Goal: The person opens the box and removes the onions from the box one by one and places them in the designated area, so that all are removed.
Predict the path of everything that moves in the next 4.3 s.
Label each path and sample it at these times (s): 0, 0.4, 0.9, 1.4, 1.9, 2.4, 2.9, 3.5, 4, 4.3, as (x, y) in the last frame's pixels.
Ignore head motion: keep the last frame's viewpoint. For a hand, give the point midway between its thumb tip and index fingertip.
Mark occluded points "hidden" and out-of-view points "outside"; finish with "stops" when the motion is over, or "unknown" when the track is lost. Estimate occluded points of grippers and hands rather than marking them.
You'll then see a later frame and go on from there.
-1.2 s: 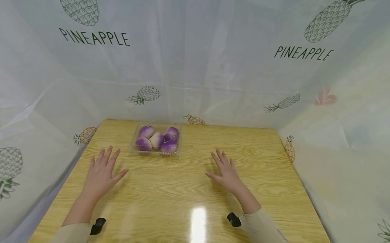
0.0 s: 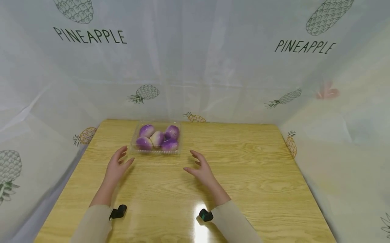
clear plastic clamshell box of onions: (157, 138) (157, 138) (157, 137) (162, 139) (172, 142) (183, 144) (193, 145) (200, 147) (203, 149) (205, 149)
left hand: (128, 153) (129, 153) (130, 153) (135, 155) (146, 159) (158, 162) (169, 165) (178, 168) (181, 171) (185, 172)
right hand: (187, 161) (180, 158) (176, 156) (182, 157) (193, 161) (204, 164) (215, 164) (223, 165) (228, 165) (229, 168)

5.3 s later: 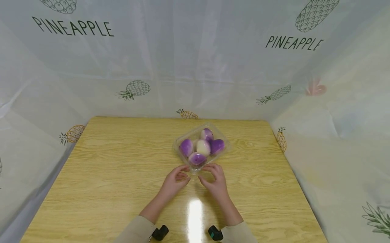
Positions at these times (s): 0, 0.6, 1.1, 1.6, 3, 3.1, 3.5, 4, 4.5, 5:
left hand: (190, 175) (193, 180) (194, 178) (194, 177) (189, 170) (188, 169) (187, 170) (185, 170) stops
right hand: (201, 176) (198, 179) (198, 178) (197, 178) (196, 176) (195, 176) (194, 177) (192, 177) stops

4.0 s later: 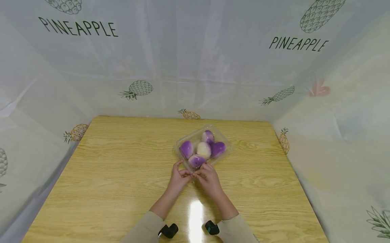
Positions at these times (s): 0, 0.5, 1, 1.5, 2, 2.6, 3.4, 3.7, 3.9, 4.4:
clear plastic clamshell box of onions: (203, 148) (202, 148) (201, 148) (200, 148) (196, 149) (190, 149) (183, 149) stops
left hand: (187, 170) (187, 170) (186, 168) (184, 169) (175, 168) (165, 165) (155, 163) (154, 163) (153, 163) (159, 170)
right hand: (194, 178) (193, 178) (192, 176) (190, 177) (196, 174) (201, 174) (209, 173) stops

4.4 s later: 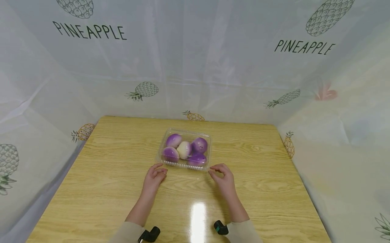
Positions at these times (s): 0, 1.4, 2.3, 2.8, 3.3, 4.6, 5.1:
clear plastic clamshell box of onions: (185, 150) (179, 148) (177, 148) (176, 149) stops
left hand: (163, 170) (185, 181) (183, 180) (181, 182) (180, 183) (177, 182) (176, 182)
right hand: (210, 172) (194, 178) (186, 180) (183, 182) (181, 184) stops

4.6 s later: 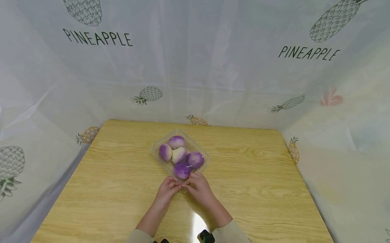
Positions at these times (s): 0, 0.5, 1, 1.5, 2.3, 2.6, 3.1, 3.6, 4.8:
left hand: (180, 187) (179, 186) (179, 186) (179, 186) (160, 172) (153, 168) (151, 164) (156, 166) (158, 172)
right hand: (183, 190) (183, 189) (183, 189) (183, 189) (187, 192) (190, 192) (198, 190) (206, 186) (210, 177)

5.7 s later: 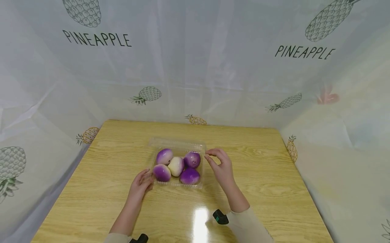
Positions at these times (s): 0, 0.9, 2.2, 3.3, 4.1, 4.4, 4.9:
clear plastic clamshell box of onions: (177, 165) (173, 171) (166, 167) (166, 167) (171, 165) (171, 164) (173, 161)
left hand: (149, 177) (142, 184) (137, 183) (137, 186) (144, 185) (144, 184) (147, 180)
right hand: (207, 157) (205, 136) (194, 114) (194, 127) (192, 132) (194, 133) (191, 137)

